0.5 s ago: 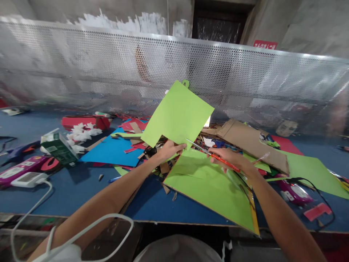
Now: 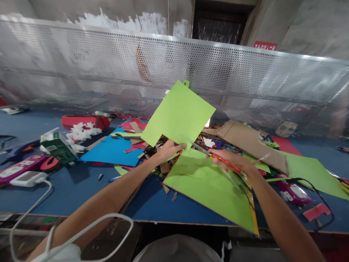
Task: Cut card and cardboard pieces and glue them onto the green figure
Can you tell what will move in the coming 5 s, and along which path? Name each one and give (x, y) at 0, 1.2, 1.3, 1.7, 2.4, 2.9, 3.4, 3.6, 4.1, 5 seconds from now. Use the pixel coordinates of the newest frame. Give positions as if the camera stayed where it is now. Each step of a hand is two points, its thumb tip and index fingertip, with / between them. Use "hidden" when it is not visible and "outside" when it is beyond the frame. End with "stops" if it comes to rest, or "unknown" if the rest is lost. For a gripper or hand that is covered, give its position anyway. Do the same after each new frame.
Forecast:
notched green card sheet: (179, 116) (179, 116) (179, 116) (177, 117) (176, 117) (177, 120) (179, 120) (179, 120) (181, 123) (178, 127)
left hand: (189, 146)/(180, 151) (188, 146)/(180, 152) (189, 146)/(180, 152) (189, 146)/(179, 152) (188, 148)/(179, 154) (184, 142)/(178, 149) (186, 143)/(179, 151) (185, 143)/(178, 151) (187, 144)/(178, 152) (185, 140)/(177, 150)

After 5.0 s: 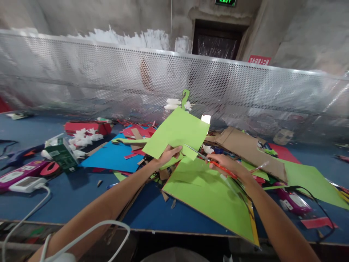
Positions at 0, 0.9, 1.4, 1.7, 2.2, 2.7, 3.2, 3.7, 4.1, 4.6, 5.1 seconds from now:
notched green card sheet: (178, 134) (175, 144) (177, 144) (177, 144) (177, 143) (177, 143) (178, 143) (178, 143) (179, 143) (179, 143) hidden

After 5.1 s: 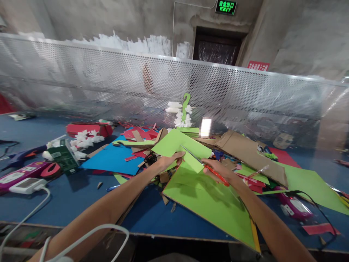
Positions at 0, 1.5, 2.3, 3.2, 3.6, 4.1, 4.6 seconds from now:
notched green card sheet: hidden (183, 146) (188, 150) (176, 139) stops
orange-handled scissors: (206, 165) (215, 153) (220, 151) (208, 164) (206, 164) stops
right hand: (200, 170)/(202, 170) (205, 158)/(209, 151) (214, 154)/(214, 149) (208, 164)/(201, 166) (203, 164)/(202, 168) (201, 163)/(205, 168) (200, 164)/(205, 168)

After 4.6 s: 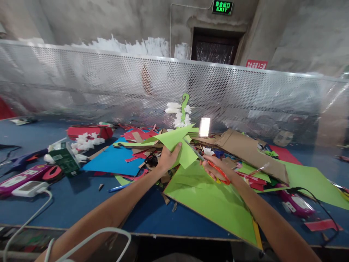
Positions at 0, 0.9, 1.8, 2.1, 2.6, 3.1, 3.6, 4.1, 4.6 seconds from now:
notched green card sheet: (177, 140) (176, 140) (176, 140) (176, 140) (175, 140) (170, 138) (164, 149) (167, 149) (167, 150)
orange-handled scissors: (206, 161) (206, 160) (205, 161) (205, 162) (206, 162) (210, 178) (219, 176) stops
green card strip: hidden hidden hidden hidden hidden (172, 164) (188, 163) (193, 165) (201, 180)
left hand: (181, 143)/(179, 137) (181, 143)/(180, 138) (182, 143)/(180, 137) (182, 144)/(180, 137) (182, 143)/(179, 138) (165, 140)/(161, 131) (179, 163)/(180, 158) (184, 169)/(189, 157) (181, 167)/(184, 164)
right hand: (200, 164)/(205, 167) (200, 161)/(204, 167) (200, 160)/(204, 166) (199, 160)/(202, 166) (199, 162)/(204, 168) (214, 186)/(209, 176) (186, 164)/(189, 158) (203, 160)/(196, 156) (201, 183)/(197, 175)

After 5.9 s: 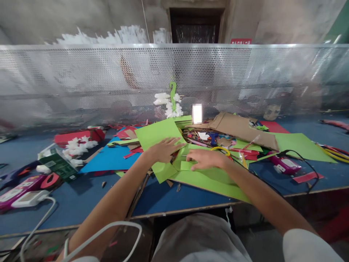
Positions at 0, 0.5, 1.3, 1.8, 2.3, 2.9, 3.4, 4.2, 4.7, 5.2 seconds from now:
notched green card sheet: (160, 142) (156, 138) stops
green card strip: (196, 167) (194, 167) (195, 166) (198, 163) (193, 132) (192, 139) (190, 143) (190, 146) stops
green card strip: hidden hidden (185, 151) (185, 151) (180, 135) (185, 146) (188, 146) stops
left hand: (168, 156)/(184, 145) (169, 148)/(171, 147) (171, 152)/(175, 143) (172, 141)/(175, 143) (183, 133)/(177, 135) (194, 143)/(187, 141) (186, 145)/(183, 146) (180, 148)/(186, 144) (179, 146)/(185, 143) (177, 146)/(184, 143)
right hand: (191, 170)/(188, 164) (191, 169)/(186, 164) (193, 169)/(188, 162) (190, 162)/(188, 159) (189, 138)/(194, 134) (189, 138)/(192, 138) (190, 140)/(192, 139) (197, 147)/(193, 144) stops

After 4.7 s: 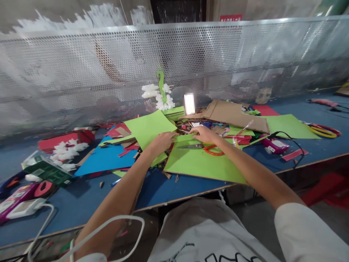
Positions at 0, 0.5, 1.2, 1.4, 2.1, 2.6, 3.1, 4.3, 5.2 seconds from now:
notched green card sheet: (151, 131) (151, 131) (151, 131) (151, 131) (151, 131) (151, 131) (151, 131) (149, 130) (170, 131)
green card strip: (184, 139) (183, 140) (184, 140) (184, 140) (182, 134) (182, 136) (182, 133) hidden (180, 147)
left hand: (174, 139)/(180, 136) (172, 139)/(178, 136) (173, 139)/(179, 136) (176, 139)/(180, 136) (182, 135)/(179, 137) (183, 136)/(181, 137) (180, 134)/(179, 130) (159, 136)/(166, 126) (167, 132)/(176, 126)
right hand: (193, 137)/(188, 135) (192, 137)/(187, 136) (193, 136)/(190, 137) (193, 137)/(190, 137) (188, 131)/(185, 130) (184, 134)/(181, 132) (188, 128)/(188, 127) (191, 138)/(190, 138) (186, 140)/(188, 139)

